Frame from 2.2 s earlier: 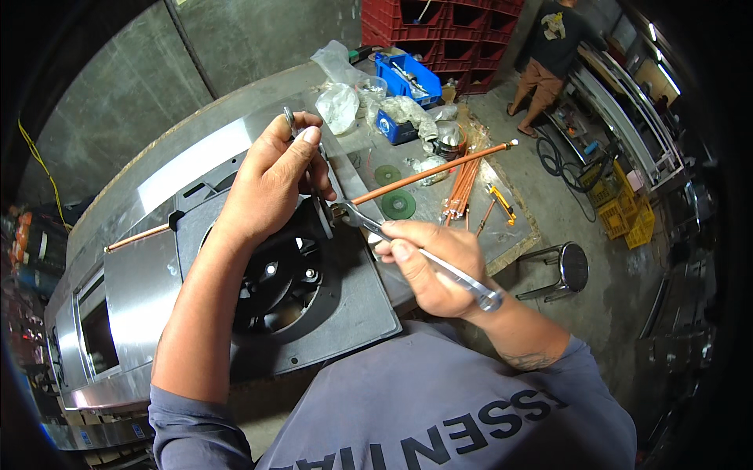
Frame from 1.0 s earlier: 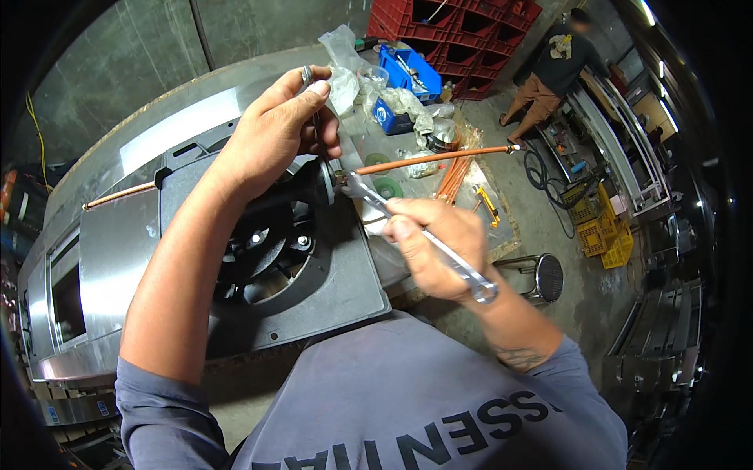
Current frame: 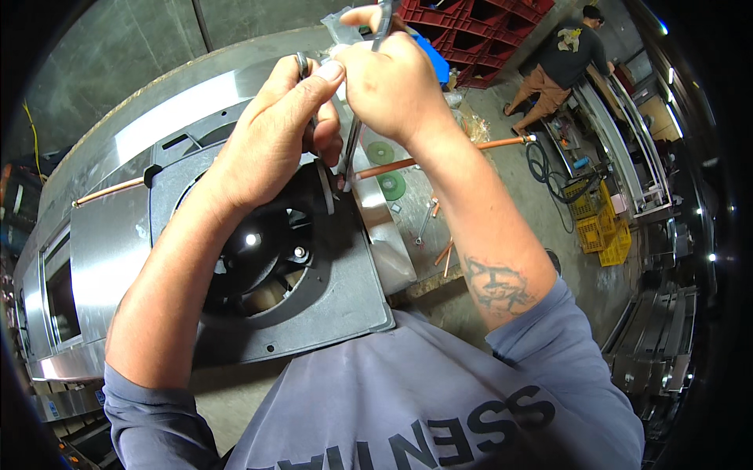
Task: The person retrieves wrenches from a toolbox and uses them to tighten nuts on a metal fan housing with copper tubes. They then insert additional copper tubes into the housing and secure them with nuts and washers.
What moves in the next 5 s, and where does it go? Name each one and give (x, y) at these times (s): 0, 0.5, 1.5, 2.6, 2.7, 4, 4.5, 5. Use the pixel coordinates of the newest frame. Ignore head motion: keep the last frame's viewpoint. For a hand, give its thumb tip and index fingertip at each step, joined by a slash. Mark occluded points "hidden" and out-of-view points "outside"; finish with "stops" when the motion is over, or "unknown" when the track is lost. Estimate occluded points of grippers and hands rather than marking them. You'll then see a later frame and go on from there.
large silver combination wrench: (365, 94) (483, 101) (431, 206) (349, 97) (350, 96) (392, 108) (388, 130) (360, 108)
small silver wrench: (308, 100) (310, 100) (305, 103) (311, 118) (312, 120) (304, 105) (307, 109) (308, 112)
left hand: (341, 65)/(332, 96) (334, 64)/(334, 87) (333, 56)/(326, 86) (325, 37)/(336, 81) (332, 40)/(338, 82) (326, 50)/(323, 87) (327, 48)/(322, 89) (322, 47)/(333, 103)
right hand: (338, 51)/(339, 34) (464, 40)/(444, 38) (396, 121)/(387, 96) (341, 5)/outside (330, 2)/outside (383, 27)/(401, 2) (387, 43)/(402, 21) outside

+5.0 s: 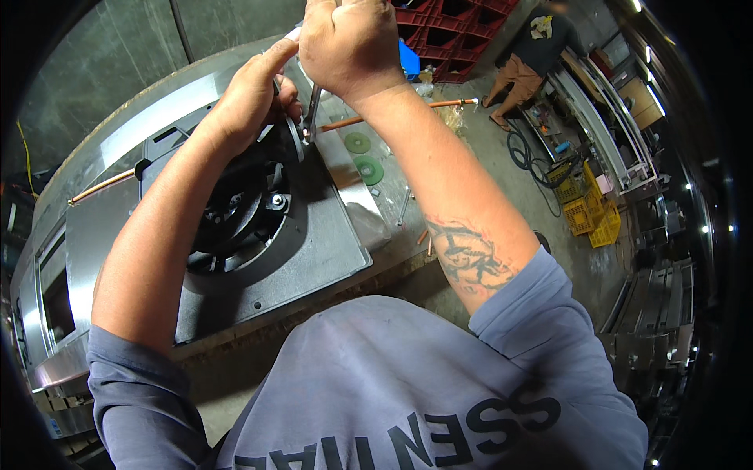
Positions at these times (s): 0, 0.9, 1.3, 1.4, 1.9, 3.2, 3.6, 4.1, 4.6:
black square cast-iron burner: (249, 211) (249, 211) (249, 211) (249, 211) (249, 211) (208, 183) (234, 177) (268, 206) (286, 234)
long copper tube with end nuts: (433, 105) (433, 105) (433, 105) (433, 105) (433, 105) (425, 125) (285, 266) (210, 359) outside
large silver combination wrench: (320, 76) (324, 68) (466, 105) (528, 117) hidden hidden hidden hidden hidden
small silver wrench: (281, 92) (292, 78) (275, 70) (283, 71) hidden hidden hidden hidden hidden
left hand: (290, 37)/(303, 84) (312, 45)/(304, 70) (291, 61)/(278, 79) (299, 40)/(275, 54) (485, 213)/(470, 186) (413, 436)/(422, 438) (328, 455)/(323, 455) outside outside
right hand: outside (304, 8)/(306, 13) outside/(424, 23) (518, 43)/(478, 66) (434, 217)/(427, 205) (198, 111)/(202, 105) (245, 101)/(228, 105) (265, 164)/(247, 162) (233, 306)/(214, 284)

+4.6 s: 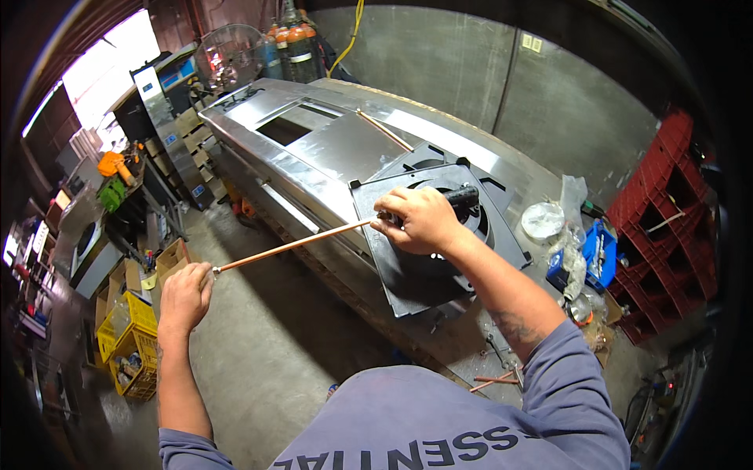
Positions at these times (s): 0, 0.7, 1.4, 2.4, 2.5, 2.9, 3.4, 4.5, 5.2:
long copper tube with end nuts: (294, 244) (292, 268) (315, 305) (349, 317) (350, 317) (352, 323) (327, 310) (378, 305) (392, 278)
left hand: (215, 282)/(208, 265) (366, 236)/(362, 228) (362, 220)/(370, 231) (349, 217)/(355, 210) (343, 221)/(363, 222) (352, 217)/(364, 246) (346, 206)/(353, 234) (335, 210)/(349, 228) (323, 220)/(345, 227)
right hand: (378, 227)/(384, 212) (386, 215)/(393, 210) (376, 223)/(379, 215) (366, 221)/(367, 216) (364, 209)/(363, 209) (361, 227)/(363, 230) (358, 216)/(355, 218) (343, 222)/(343, 222) (347, 216)/(344, 201)

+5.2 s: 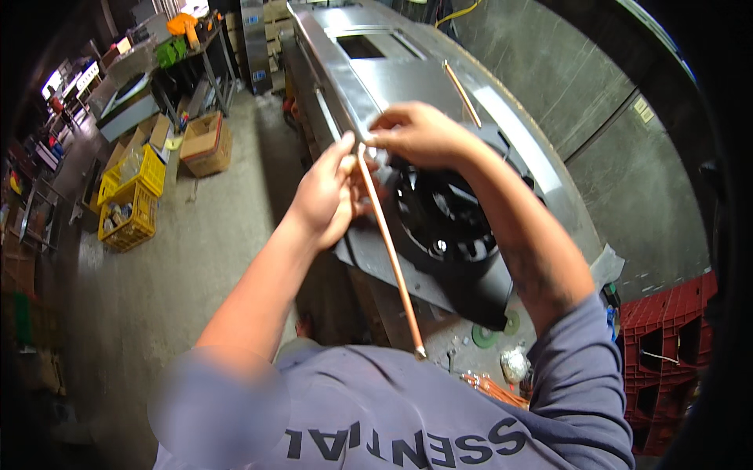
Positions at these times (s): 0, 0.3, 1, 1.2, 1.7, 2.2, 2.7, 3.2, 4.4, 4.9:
black square cast-iron burner: (445, 221) (436, 207) outside outside (389, 22) (389, 52) (380, 53) (381, 55) (385, 39) (385, 39)
long copper tube with end nuts: (388, 241) (412, 234) (325, 23) outside (351, 48) hidden hidden hidden hidden hidden
copper tube with brass fitting: (462, 93) (462, 93) (462, 93) (462, 93) (462, 93) (462, 93) (462, 93) (462, 93) (346, 4) outside
left hand: (341, 142)/(363, 162) (256, 196)/(273, 200) (238, 29)/(261, 27) outside outside/(362, 7) (385, 25)/(382, 36) (373, 37)/(380, 35) (369, 45)/(391, 38) outside outside
right hand: (371, 152)/(378, 136) (430, 175)/(427, 129) outside outside (415, 43)/(422, 50) (395, 56)/(413, 70) (384, 50)/(398, 55) (359, 54)/(368, 58) (341, 5)/(347, 3) outside/(342, 0)

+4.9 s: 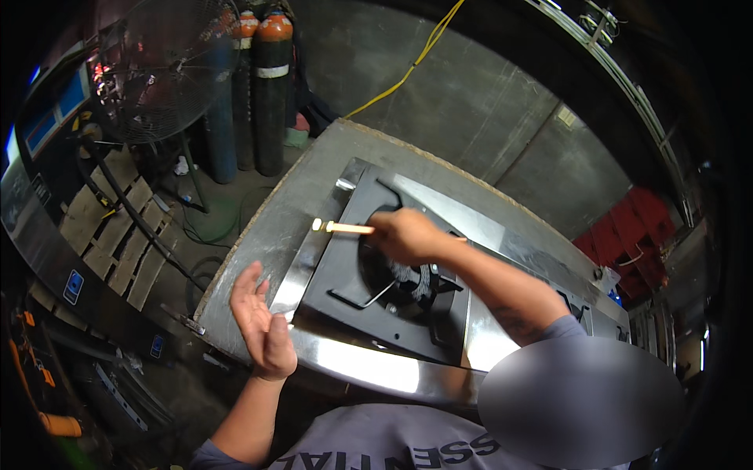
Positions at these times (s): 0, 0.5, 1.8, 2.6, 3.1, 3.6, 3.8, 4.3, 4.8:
black square cast-iron burner: (398, 273) (622, 271) (629, 418) (624, 367) (632, 373) stops
copper tube with brass fitting: (371, 230) (607, 261) hidden outside (642, 393) (647, 374) (647, 380) (639, 373) (645, 381)
left hand: (279, 315)/(250, 268) (459, 276)/(497, 285) (639, 409)/(640, 407) (628, 348)/(628, 341) (630, 364)/(630, 358) stops
right hand: (378, 238)/(380, 235) (651, 241)/(653, 231) outside (588, 467)/(586, 467) (639, 388)/(639, 383) (640, 375)/(640, 372) stops

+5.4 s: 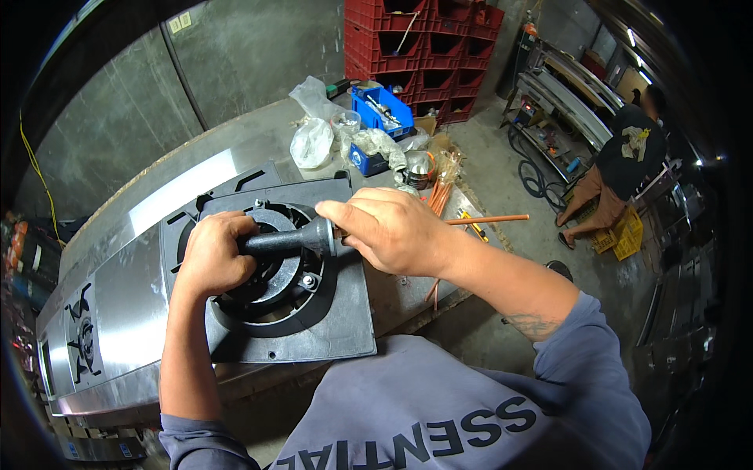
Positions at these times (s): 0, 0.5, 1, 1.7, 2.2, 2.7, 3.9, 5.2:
large silver combination wrench: hidden hidden hidden hidden (435, 264) (439, 261) (426, 285) (445, 291)
left hand: (244, 260)/(244, 240) (242, 259)/(246, 240) (234, 260)/(237, 238) (311, 268)/(316, 214) (309, 266)/(303, 217) (300, 267)/(297, 215) (288, 322)/(283, 283) (316, 154)/(317, 125)
right hand: (349, 242)/(320, 206) (343, 236)/(324, 203) (342, 244)/(327, 218) (450, 265)/(444, 257) (396, 280)/(393, 274) (404, 282)/(401, 282) (404, 284)/(404, 283) (429, 312)/(418, 322)

